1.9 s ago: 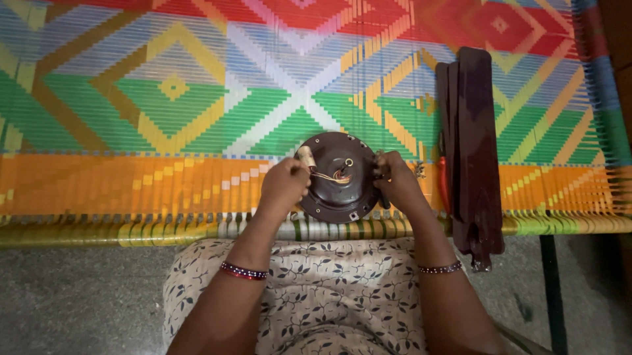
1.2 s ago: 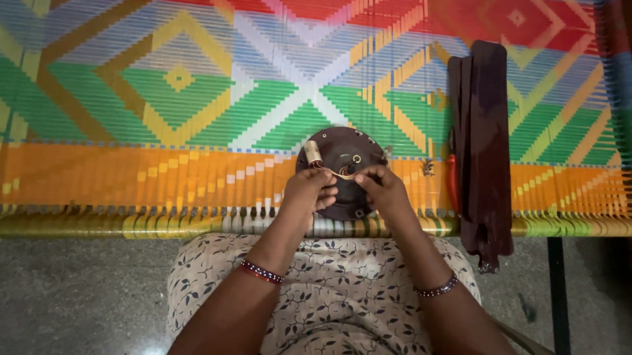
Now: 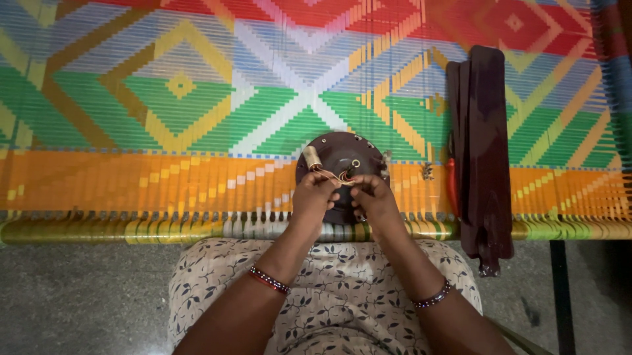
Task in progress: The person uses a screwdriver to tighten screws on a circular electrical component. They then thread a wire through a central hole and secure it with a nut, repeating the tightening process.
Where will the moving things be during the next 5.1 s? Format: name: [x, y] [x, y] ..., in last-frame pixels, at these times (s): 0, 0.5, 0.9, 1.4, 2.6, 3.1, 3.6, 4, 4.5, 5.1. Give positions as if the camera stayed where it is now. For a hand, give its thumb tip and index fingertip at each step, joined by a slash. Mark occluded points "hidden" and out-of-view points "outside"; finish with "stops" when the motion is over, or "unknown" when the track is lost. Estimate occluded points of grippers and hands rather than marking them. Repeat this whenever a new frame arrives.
white cylindrical capacitor with wires: [311, 157] [311, 157] [311, 155] [310, 157] [308, 175] [310, 189] [310, 193] [308, 189] [311, 183] [312, 183]
left hand: [336, 182]/[334, 178] [334, 180]/[333, 173] [328, 181]/[334, 172] [309, 180]/[316, 175] [307, 180]/[308, 166] [313, 186]/[320, 171] [308, 180]/[320, 182] [307, 177]/[313, 179] [308, 171]/[313, 174] [308, 171]/[313, 174]
right hand: [353, 191]/[354, 182] [350, 193]/[352, 191] [348, 195]/[348, 191] [352, 191]/[353, 185] [359, 182]/[360, 181] [361, 182]/[362, 181] [366, 179]/[365, 182] [365, 178]/[367, 179] [366, 177]/[365, 179] [369, 184]/[365, 182]

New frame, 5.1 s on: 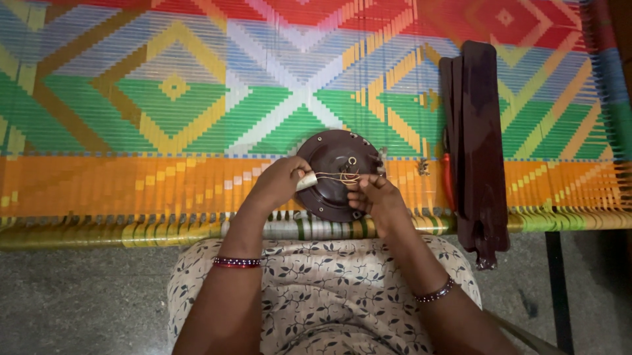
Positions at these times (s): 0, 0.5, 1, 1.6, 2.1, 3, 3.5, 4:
left hand: [302, 170]/[307, 173] [313, 179]/[309, 173] [308, 172]/[313, 164] [323, 174]/[323, 152] [347, 186]/[340, 161] [348, 187]/[341, 172] [348, 184]/[345, 180] [343, 184]/[347, 182]

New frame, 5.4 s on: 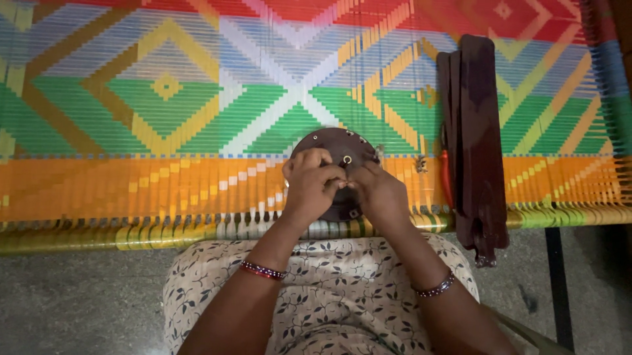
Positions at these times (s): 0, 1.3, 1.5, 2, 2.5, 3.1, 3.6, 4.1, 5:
left hand: [340, 183]/[343, 181] [315, 177]/[303, 156] [322, 186]/[313, 161] [320, 184]/[314, 167] [324, 184]/[321, 167] [349, 193]/[350, 190] [345, 191]/[349, 189] stops
right hand: [355, 182]/[354, 178] [364, 177]/[364, 178] [361, 174]/[363, 176] [359, 187]/[359, 180] [355, 198]/[356, 199] [354, 196]/[353, 200] [360, 196]/[360, 200] [355, 196]/[355, 190] [360, 197]/[359, 194]

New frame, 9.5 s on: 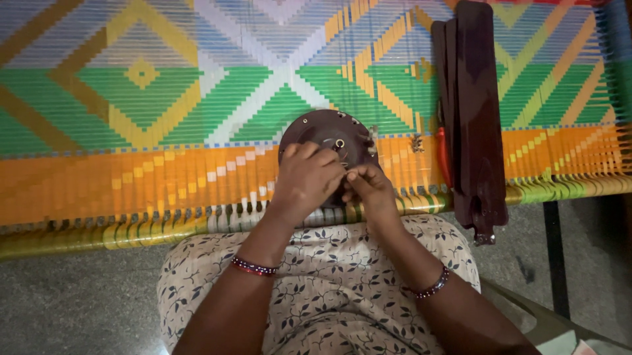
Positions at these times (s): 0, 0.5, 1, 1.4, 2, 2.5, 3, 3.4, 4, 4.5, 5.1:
left hand: [339, 177]/[339, 175] [340, 178]/[347, 172] [338, 175]/[338, 175] [335, 177]/[334, 176] [331, 177]/[334, 179] [334, 174]/[334, 176] [333, 174]/[335, 176] [334, 173]/[333, 175] [334, 176]/[337, 178] [333, 172]/[336, 171] [323, 172]/[324, 150]

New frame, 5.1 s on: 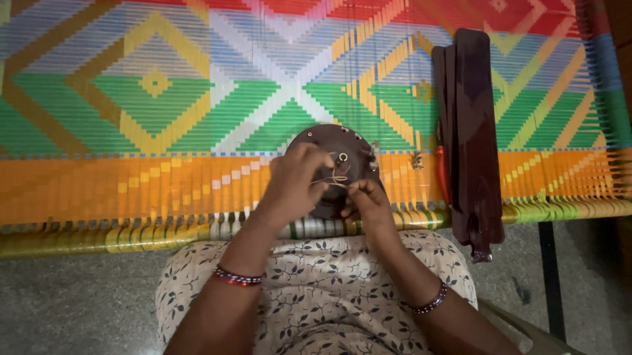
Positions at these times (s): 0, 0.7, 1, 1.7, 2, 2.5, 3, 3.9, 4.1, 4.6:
white cylindrical capacitor with wires: hidden [301, 203] [304, 205] [304, 205] [304, 205] [304, 205] [304, 205] [295, 200] [291, 187] [292, 167]
left hand: [329, 186]/[330, 165] [316, 195]/[287, 189] [313, 167]/[296, 169] [326, 168]/[335, 153] [327, 170]/[334, 154] [276, 167]/[270, 162] [276, 169]/[276, 174] [300, 188]/[283, 201] [298, 203]/[284, 195] [276, 173]/[286, 155]
right hand: [353, 189]/[351, 191] [420, 224]/[424, 219] [428, 230]/[430, 223] [431, 201]/[426, 187] [430, 154]/[425, 144] [381, 153]/[383, 139] [343, 164]/[334, 152] [345, 164]/[343, 157] stops

